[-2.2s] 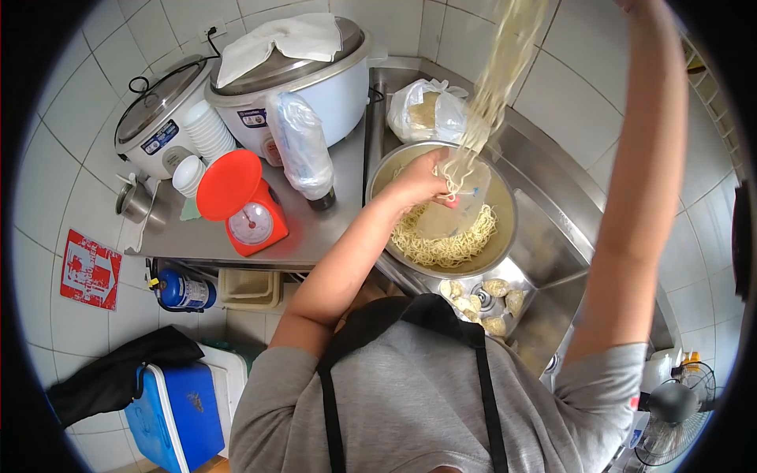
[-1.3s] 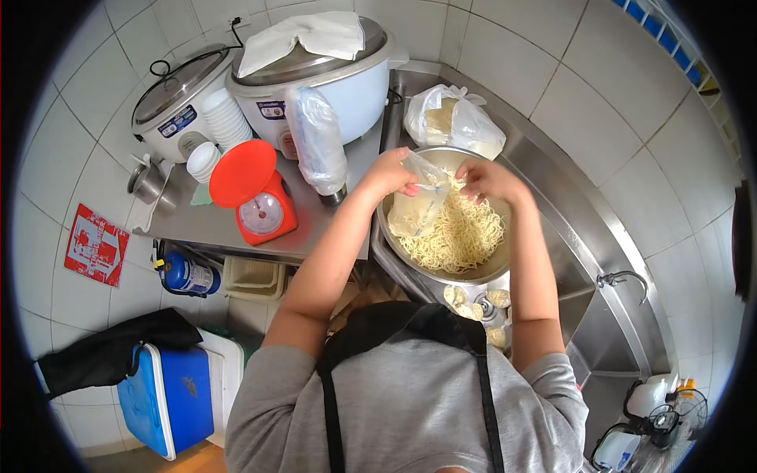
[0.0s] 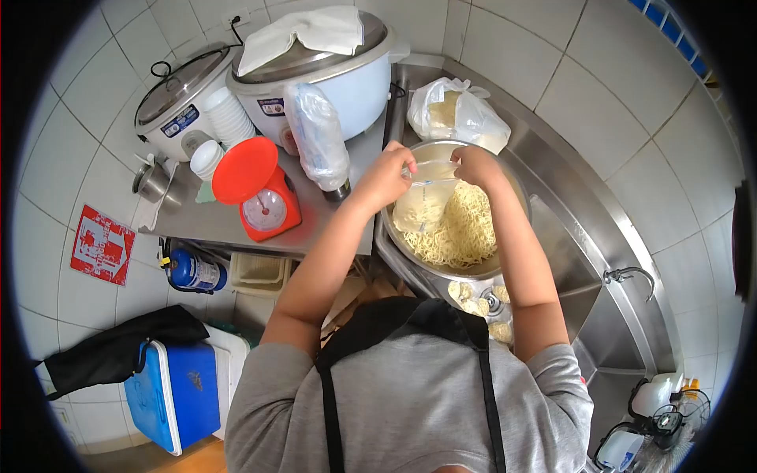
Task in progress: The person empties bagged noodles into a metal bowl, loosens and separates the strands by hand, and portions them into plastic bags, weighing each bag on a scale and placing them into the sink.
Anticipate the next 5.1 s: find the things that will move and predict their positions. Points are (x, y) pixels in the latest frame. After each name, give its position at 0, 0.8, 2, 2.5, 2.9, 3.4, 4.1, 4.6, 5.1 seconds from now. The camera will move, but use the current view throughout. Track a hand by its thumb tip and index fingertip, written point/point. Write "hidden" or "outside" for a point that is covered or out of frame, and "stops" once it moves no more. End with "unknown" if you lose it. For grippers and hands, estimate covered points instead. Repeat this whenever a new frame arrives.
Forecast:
clear plastic portion bag of noodles: (422, 199) (422, 198) (340, 145) (230, 137) (222, 150) stops
left hand: (403, 174)/(410, 164) (401, 172)/(406, 172) (295, 117)/(307, 74) (193, 108)/(195, 100) (192, 129)/(191, 121) (199, 123)/(196, 115) (191, 118)/(197, 129) (189, 116)/(196, 124) (191, 140)/(192, 130)
right hand: (462, 171)/(456, 164) (457, 167)/(454, 161) (456, 224)/(448, 191) (464, 225)/(459, 202) (464, 220)/(464, 200) (462, 214)/(461, 195) (455, 208)/(450, 190) stops

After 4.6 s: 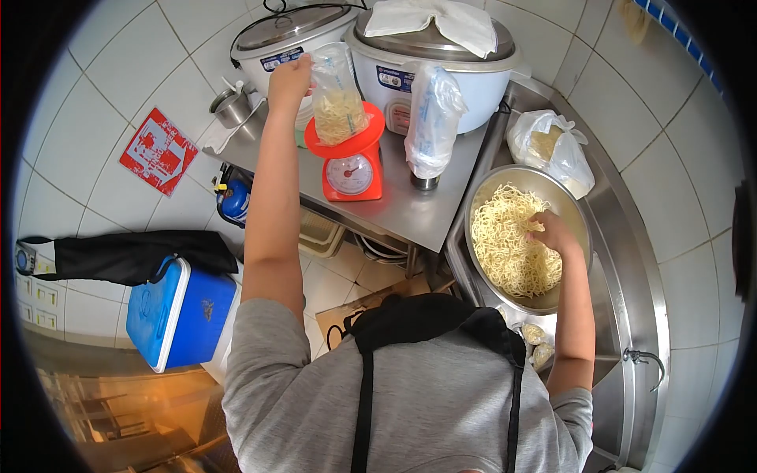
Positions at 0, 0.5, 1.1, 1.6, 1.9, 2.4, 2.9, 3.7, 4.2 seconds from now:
clear plastic portion bag of noodles: (336, 97) (340, 95) (337, 97) (348, 94) (409, 123) (537, 213) (549, 231) (521, 225) (528, 190)
handful of yellow noodles: hidden hidden hidden (518, 237) (557, 229) (651, 159) (678, 131) (536, 205) hidden
left hand: (311, 55)/(313, 66) (309, 78)/(311, 69) (311, 67)/(306, 72) (323, 81)/(324, 50) (381, 79)/(393, 33) (533, 210)/(544, 170) (549, 236)/(555, 195) (528, 225)/(530, 191) (503, 179)/(510, 133)
right hand: (529, 238)/(533, 221) (531, 240)/(535, 224) (528, 240)/(533, 225) (516, 257)/(510, 234) (569, 220)/(569, 211) (693, 118)/(693, 117) unknown

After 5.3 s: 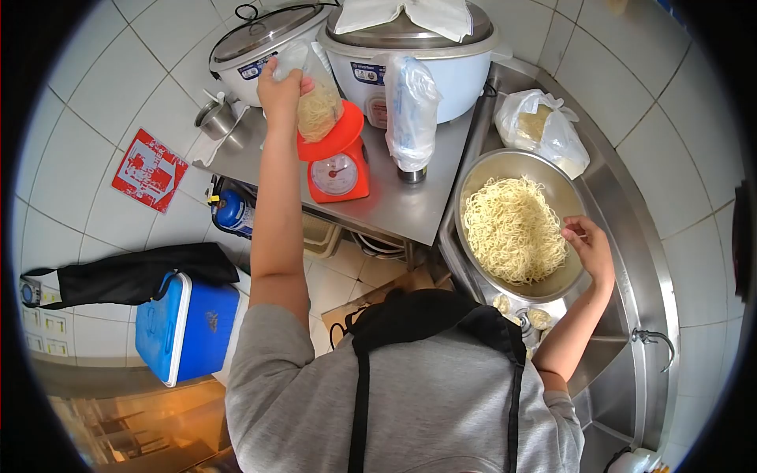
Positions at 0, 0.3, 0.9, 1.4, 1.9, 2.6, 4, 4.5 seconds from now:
clear plastic portion bag of noodles: (315, 97) (313, 96) (305, 96) (306, 97) (311, 94) (310, 96) (515, 213) (536, 241)
left hand: (296, 71)/(277, 60) (285, 68)/(284, 60) (275, 63)/(275, 72) (276, 61)/(274, 72) (277, 48)/(279, 58) (284, 60)/(280, 64) (513, 154)/(511, 152) (534, 188)/(533, 187)
right hand: (563, 232)/(567, 223) (551, 231)/(555, 221) (550, 229)/(557, 218) (553, 228)/(558, 217) (554, 227)/(559, 217) (551, 227)/(558, 216) (518, 213)/(534, 173) (561, 249)/(567, 235)

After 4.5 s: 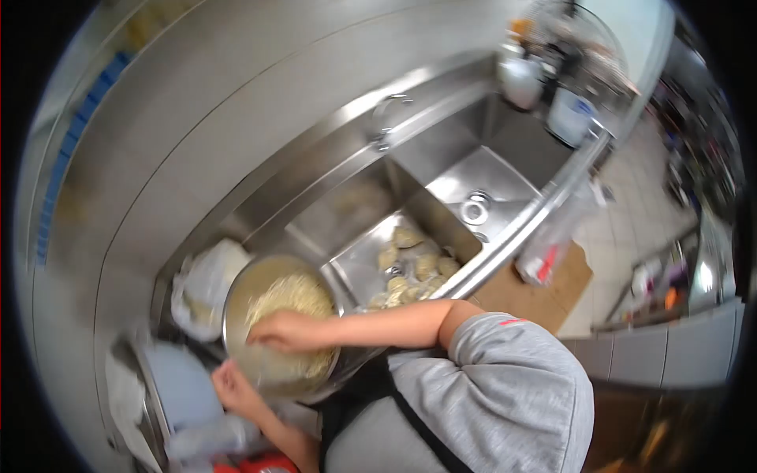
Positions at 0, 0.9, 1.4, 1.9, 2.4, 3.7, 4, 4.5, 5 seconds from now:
clear plastic portion bag of noodles: (270, 361) (303, 342) (293, 346) (270, 371) (267, 373) (241, 363) (250, 353) (254, 363) (247, 371)
white plastic carrier bag: (207, 287) (207, 287) (207, 287) (207, 288) (206, 292) (200, 303) stops
handful of yellow noodles: hidden hidden hidden hidden hidden (222, 302) (237, 306) (209, 306) (264, 327)
left hand: (229, 363)/(229, 363) (276, 334)/(269, 334) (276, 368)/(263, 345) (270, 391)/(251, 368) (269, 391)/(248, 365) (225, 377)/(205, 363) (235, 374)/(213, 363) (245, 381)/(225, 375) (245, 384)/(218, 379)
right hand: (267, 342)/(253, 340) (300, 318)/(290, 312) (269, 315)/(269, 311) (210, 311)/(206, 311) (223, 268)/(219, 261) (215, 291)/(213, 298) (227, 297)/(220, 298) (194, 292)/(186, 299) (281, 323)/(261, 324)

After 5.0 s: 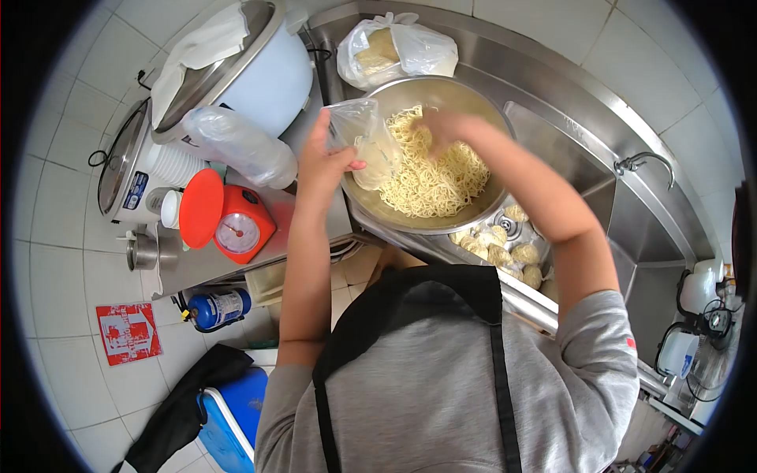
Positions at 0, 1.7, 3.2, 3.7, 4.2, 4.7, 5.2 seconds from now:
clear plastic portion bag of noodles: (369, 144) (380, 148) (363, 155) (365, 155) (277, 185) (162, 219) (164, 211)
handful of yellow noodles: (416, 132) outside (381, 143) (339, 134) hidden hidden hidden
left hand: (354, 151)/(330, 117) (385, 137)/(363, 96) (349, 155)/(332, 123) (349, 156)/(332, 122) (218, 186)/(223, 137) (113, 203)/(112, 193) (128, 212)/(122, 205)

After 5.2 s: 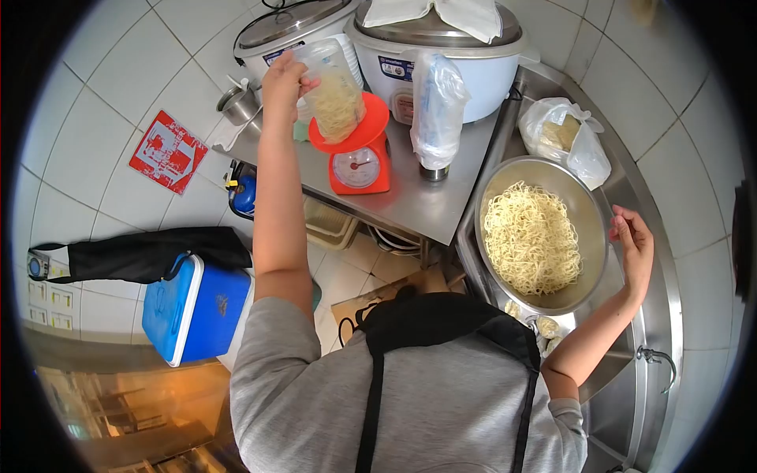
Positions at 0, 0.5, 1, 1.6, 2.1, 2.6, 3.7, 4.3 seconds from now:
clear plastic portion bag of noodles: (331, 95) (327, 99) (367, 89) (548, 231) (554, 233) (546, 230) (531, 211) (521, 217)
handful of yellow noodles: hidden hidden (536, 215) (642, 171) (643, 156) (562, 199) hidden hidden
left hand: (302, 65)/(296, 54) (299, 58)/(300, 63) (336, 44)/(338, 41) (553, 198)/(578, 188) (559, 208)/(568, 190) (549, 198)/(559, 182) (520, 171)/(533, 160) (488, 168)/(498, 144)
right hand: (619, 217)/(614, 210) (602, 213)/(598, 207) (538, 223)/(533, 211) (661, 147)/(657, 137) (667, 129)/(663, 117) (571, 209)/(572, 195) (553, 217)/(563, 189) (529, 190)/(535, 191)

